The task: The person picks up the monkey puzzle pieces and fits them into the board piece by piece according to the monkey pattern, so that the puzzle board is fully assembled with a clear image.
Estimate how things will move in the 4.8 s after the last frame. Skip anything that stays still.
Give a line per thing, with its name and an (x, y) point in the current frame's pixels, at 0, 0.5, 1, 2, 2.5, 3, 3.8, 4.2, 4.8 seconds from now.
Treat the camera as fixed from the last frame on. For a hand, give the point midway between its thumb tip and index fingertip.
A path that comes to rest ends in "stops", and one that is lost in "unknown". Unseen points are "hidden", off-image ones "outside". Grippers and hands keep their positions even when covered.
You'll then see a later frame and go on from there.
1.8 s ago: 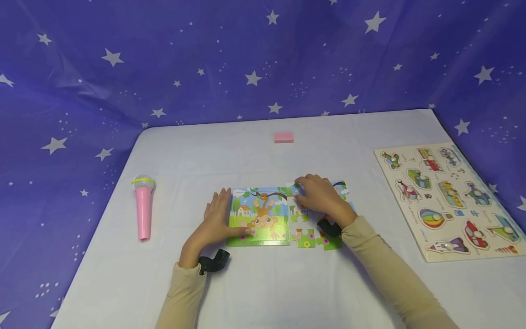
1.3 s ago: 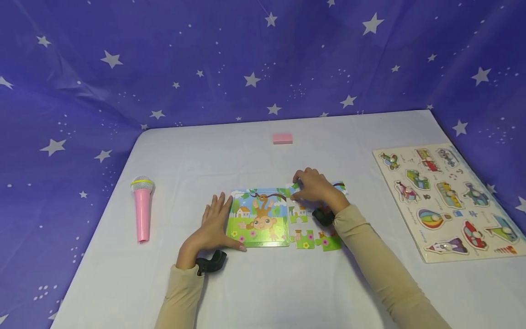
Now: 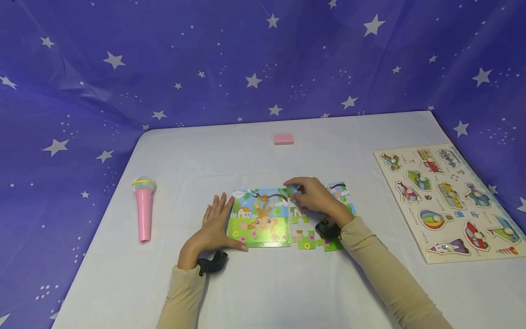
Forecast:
puzzle piece with cloud and leaves: (293, 190) (283, 188) (253, 191) (245, 197) stops
right hand: (286, 191) (276, 188) (242, 194) (237, 202) (241, 210) (238, 224) (242, 219) (273, 203) (317, 189)

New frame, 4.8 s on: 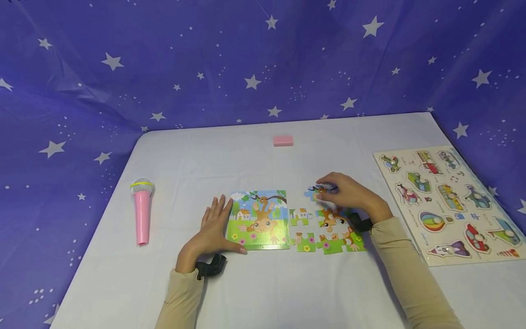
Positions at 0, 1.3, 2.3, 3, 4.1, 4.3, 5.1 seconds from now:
puzzle piece with small monkey on branch: (315, 193) (316, 194) (319, 195) (313, 193) (258, 196) stops
right hand: (316, 191) (319, 193) (315, 194) (308, 192) (253, 200) (254, 201) (253, 207)

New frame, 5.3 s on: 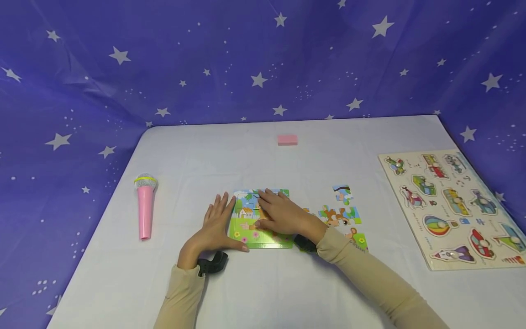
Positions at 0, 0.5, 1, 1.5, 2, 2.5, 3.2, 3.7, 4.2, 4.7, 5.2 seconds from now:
right hand: (255, 212) (254, 213) (250, 216) (242, 228) (241, 229) (245, 220) (324, 177) (345, 178) (341, 194) stops

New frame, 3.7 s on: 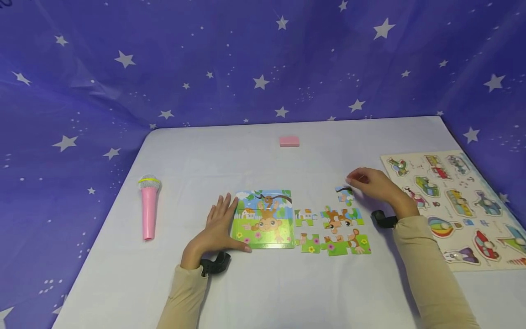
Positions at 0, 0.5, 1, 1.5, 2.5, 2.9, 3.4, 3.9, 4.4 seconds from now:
puzzle piece with branch and sky: (345, 194) (345, 194) (346, 194) (346, 193) (346, 198) (343, 198) (310, 195) (282, 200) (276, 198)
right hand: (347, 179) (343, 195) (344, 195) (342, 195) (337, 201) (332, 197) (298, 196) (273, 202) (269, 199)

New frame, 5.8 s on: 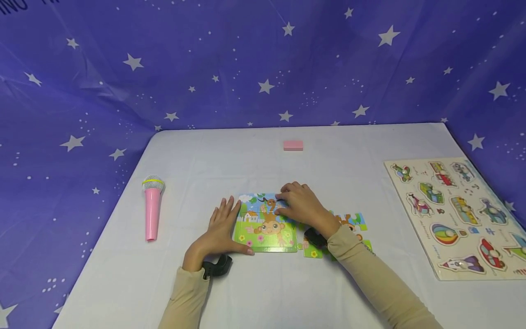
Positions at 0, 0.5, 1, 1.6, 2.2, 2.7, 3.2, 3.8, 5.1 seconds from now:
puzzle piece with house and fence: (308, 221) (308, 221) (308, 221) (308, 221) (308, 221) (307, 223) (306, 224) (305, 224) (255, 221)
right hand: (274, 207) (276, 202) (302, 203) (312, 222) (312, 225) (312, 222) (309, 222) (301, 227) (247, 223)

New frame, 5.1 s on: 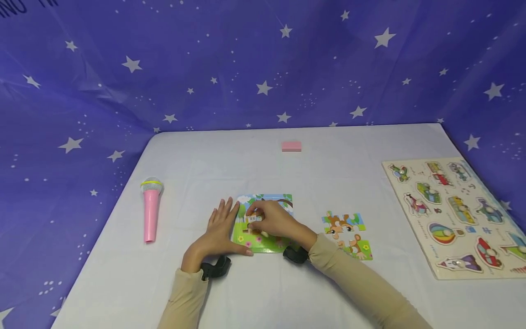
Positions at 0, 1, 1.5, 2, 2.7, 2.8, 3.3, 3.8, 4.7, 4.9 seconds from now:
right hand: (246, 223) (247, 220) (244, 224) (272, 220) (333, 209) (335, 211) (329, 221) (329, 223) (326, 222) (322, 225)

